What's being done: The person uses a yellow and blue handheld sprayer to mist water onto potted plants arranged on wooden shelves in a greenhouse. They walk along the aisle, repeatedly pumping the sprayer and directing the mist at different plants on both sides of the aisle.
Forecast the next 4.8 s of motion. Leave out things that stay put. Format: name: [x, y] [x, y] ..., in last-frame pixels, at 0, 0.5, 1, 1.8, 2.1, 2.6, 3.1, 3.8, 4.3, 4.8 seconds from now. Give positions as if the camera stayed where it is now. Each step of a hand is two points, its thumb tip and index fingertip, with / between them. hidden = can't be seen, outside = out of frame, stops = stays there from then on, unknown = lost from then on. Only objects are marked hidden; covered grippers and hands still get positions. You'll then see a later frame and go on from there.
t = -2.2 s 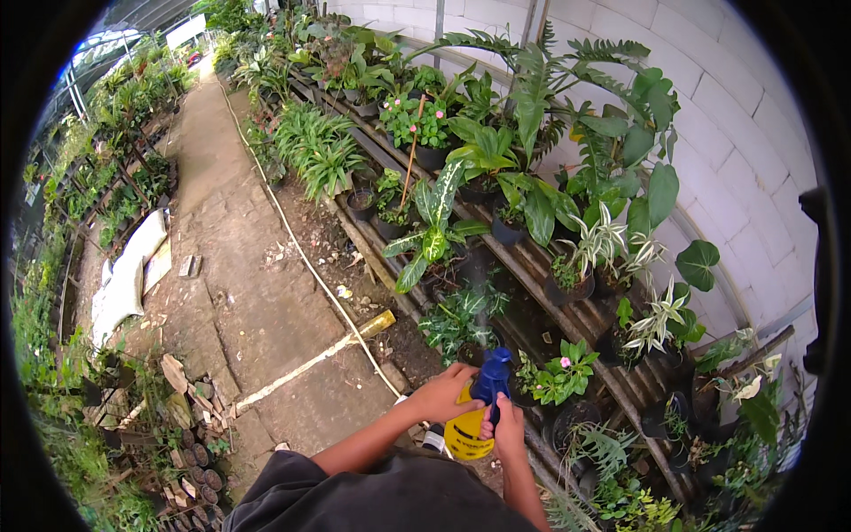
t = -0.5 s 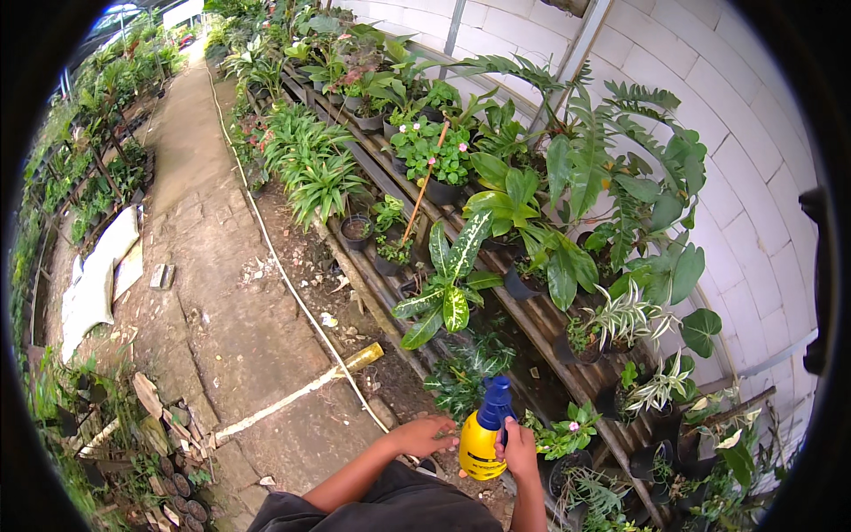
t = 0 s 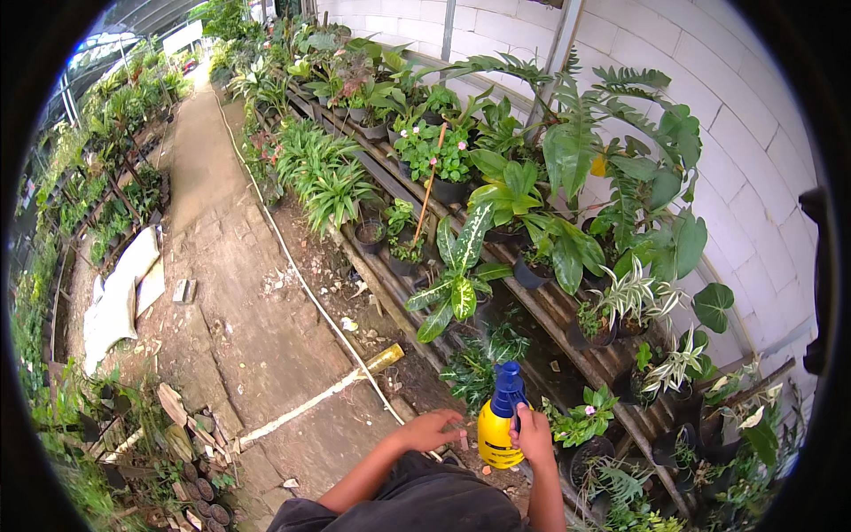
yellow and blue pump sprayer: [501, 420] [521, 453] [531, 469] [550, 422] [537, 409] [524, 376] [518, 364] [561, 380] [614, 429] [616, 423]
left hand: [466, 434]/[460, 417] [481, 464]/[473, 444] [483, 503]/[472, 485] [479, 460]/[472, 442] [470, 438]/[463, 419] [486, 426]/[484, 386] [476, 416]/[482, 367] [486, 427]/[493, 390] [451, 463]/[465, 460] [450, 455]/[460, 449]
right hand: [522, 404]/[515, 428] [533, 434]/[526, 457] [536, 458]/[526, 473] [574, 408]/[555, 431] [569, 390]/[550, 413] [552, 368]/[532, 388] [561, 363]/[537, 382] [594, 382]/[571, 400] [632, 431]/[611, 448] [636, 429]/[618, 445]

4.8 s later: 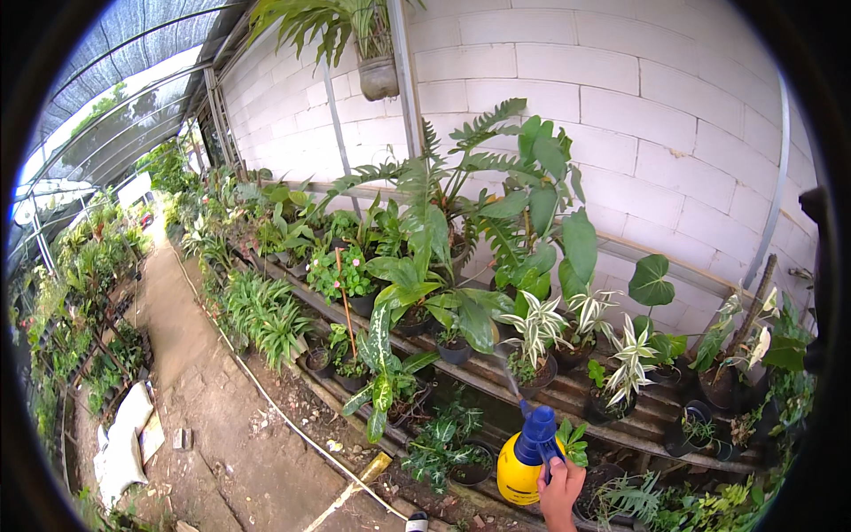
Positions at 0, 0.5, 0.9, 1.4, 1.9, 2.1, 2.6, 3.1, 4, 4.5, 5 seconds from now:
yellow and blue pump sprayer: [529, 459] [494, 437] [476, 436] [468, 445] [501, 450] [516, 467] [520, 499] outside outside outside outside
left hand: [421, 531]/[432, 524] [410, 531]/[420, 525] outside/[421, 530] [406, 459]/[417, 452] [445, 487]/[456, 482] [458, 492]/[470, 485] [506, 494]/[511, 472] [558, 472]/[571, 451] [540, 474]/[570, 458] [542, 489]/[570, 474] [550, 516]/[572, 497]
right hand: [557, 456]/[544, 478] [526, 435]/[512, 455] [524, 433]/[510, 449] [508, 443]/[494, 458] [535, 449]/[519, 467] [550, 449]/[535, 470] [546, 496]/[528, 515] outside outside outside outside

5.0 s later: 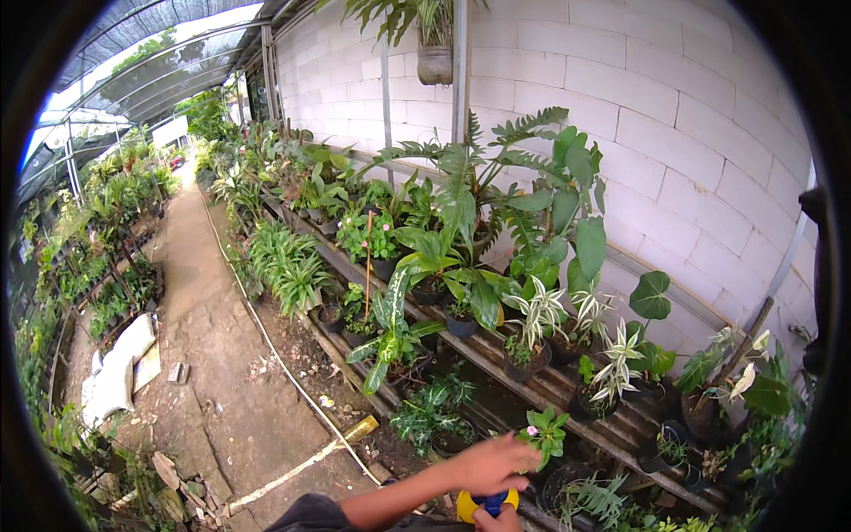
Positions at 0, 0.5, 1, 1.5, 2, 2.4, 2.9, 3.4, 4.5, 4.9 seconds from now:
yellow and blue pump sprayer: [487, 504] [466, 491] [424, 454] [389, 358] [401, 367] [408, 377] [404, 368] [420, 395] [527, 497] [549, 524]
left hand: [521, 471]/[543, 457] [493, 470]/[517, 456] [446, 448]/[459, 429] [362, 402]/[373, 375] [361, 414]/[375, 389] [377, 410]/[395, 382] [362, 424]/[378, 398] [377, 433]/[397, 409] [464, 516]/[488, 495] outside/[507, 525]
right hand: [473, 507]/[473, 506] [451, 495]/[455, 502] [414, 453]/[423, 454] [419, 354]/[403, 374] [432, 352]/[414, 371] [426, 366]/[409, 385] [431, 361]/[414, 382] [446, 389]/[425, 409] [546, 489]/[521, 509] [564, 518]/outside

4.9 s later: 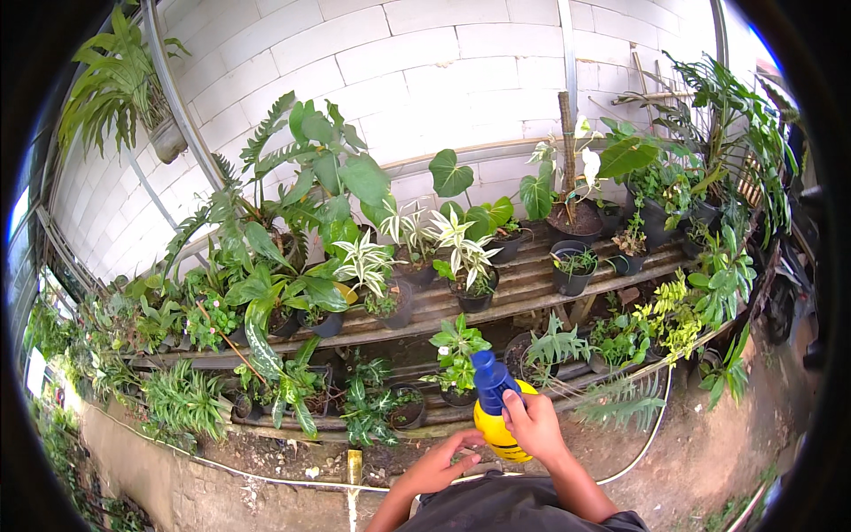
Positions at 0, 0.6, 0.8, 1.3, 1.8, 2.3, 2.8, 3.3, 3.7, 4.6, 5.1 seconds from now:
yellow and blue pump sprayer: [501, 407] [522, 400] [526, 395] [509, 440] [455, 452] [510, 440] [509, 450] [541, 432] [525, 425] [541, 438] [551, 453]
left hand: [479, 458]/[481, 434] [486, 487]/[480, 463] [478, 491]/[469, 468] [471, 494]/[464, 472] [465, 488]/[460, 468] [463, 491]/[461, 475] [488, 484]/[485, 467] [490, 488]/[486, 473] [487, 486]/[483, 470] [488, 477]/[485, 463] [497, 468]/[496, 458]
right hand: [507, 392]/[507, 421] [529, 384]/[534, 414] [536, 365]/[530, 394] [490, 437]/[511, 446] [459, 448]/[478, 463] [487, 440]/[504, 446] [498, 444]/[511, 457] [518, 426]/[531, 435] [526, 414]/[530, 435] [531, 436]/[539, 448] [539, 449]/[546, 462]

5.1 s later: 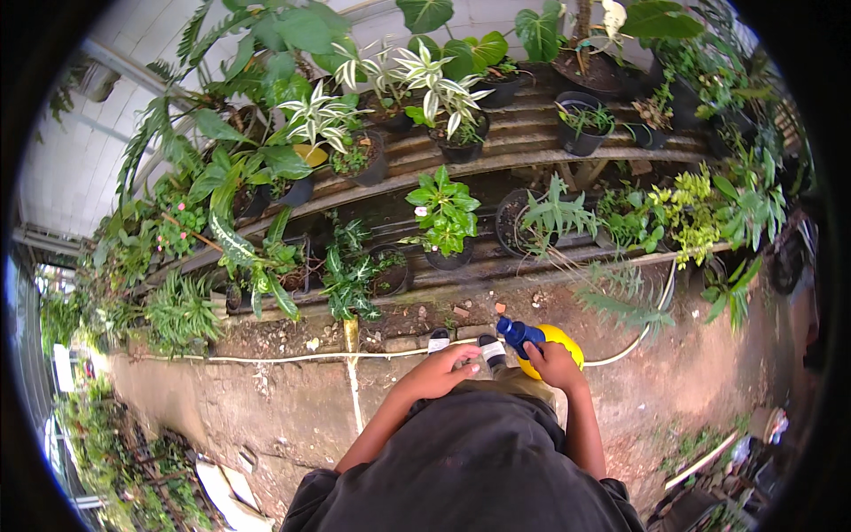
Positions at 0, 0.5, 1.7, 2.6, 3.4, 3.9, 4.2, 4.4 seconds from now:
yellow and blue pump sprayer: [543, 348] [538, 372] [453, 379] [417, 360] [422, 359] [438, 374] [437, 384] [435, 385]
left hand: [477, 369]/[479, 352] [461, 353]/[469, 338] [379, 345]/[393, 333] [382, 354]/[397, 343] [383, 340]/[395, 330] [379, 349]/[388, 343] [384, 372]/[392, 365] [384, 375]/[391, 365]
right hand: [529, 344]/[536, 357] [548, 350]/[540, 377] [499, 360]/[478, 379] [443, 362]/[429, 388] [441, 372]/[428, 395] [464, 405]/[441, 413] [455, 408]/[436, 419] [445, 411]/[432, 420]

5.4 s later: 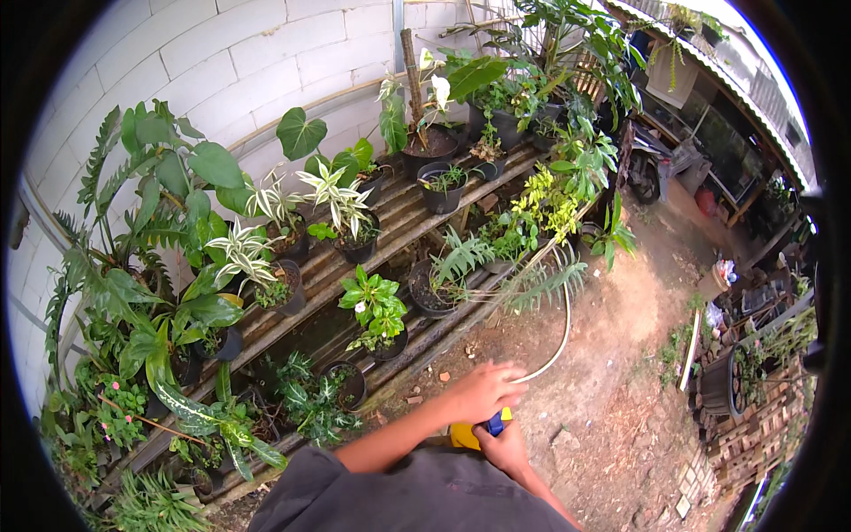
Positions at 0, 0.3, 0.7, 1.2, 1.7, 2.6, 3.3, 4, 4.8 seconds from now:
yellow and blue pump sprayer: [480, 424] [466, 415] [467, 411] [466, 410] [468, 406] [530, 368] [607, 315] [623, 243] [605, 209]
left hand: [520, 390]/[529, 375] [491, 359]/[501, 338] [471, 353]/[486, 331] [476, 353]/[488, 328] [481, 334]/[494, 310] [560, 322]/[569, 320] [636, 274]/[644, 267] [630, 226]/[632, 220] [617, 206]/[611, 206]
right hand: [474, 429]/[480, 438] [459, 434]/[467, 440] [456, 433]/[464, 438] [455, 433]/[464, 439] [455, 430]/[463, 437] [506, 399]/[509, 408] [591, 341]/[590, 350] [607, 259]/[599, 255] [603, 207]/[606, 217]

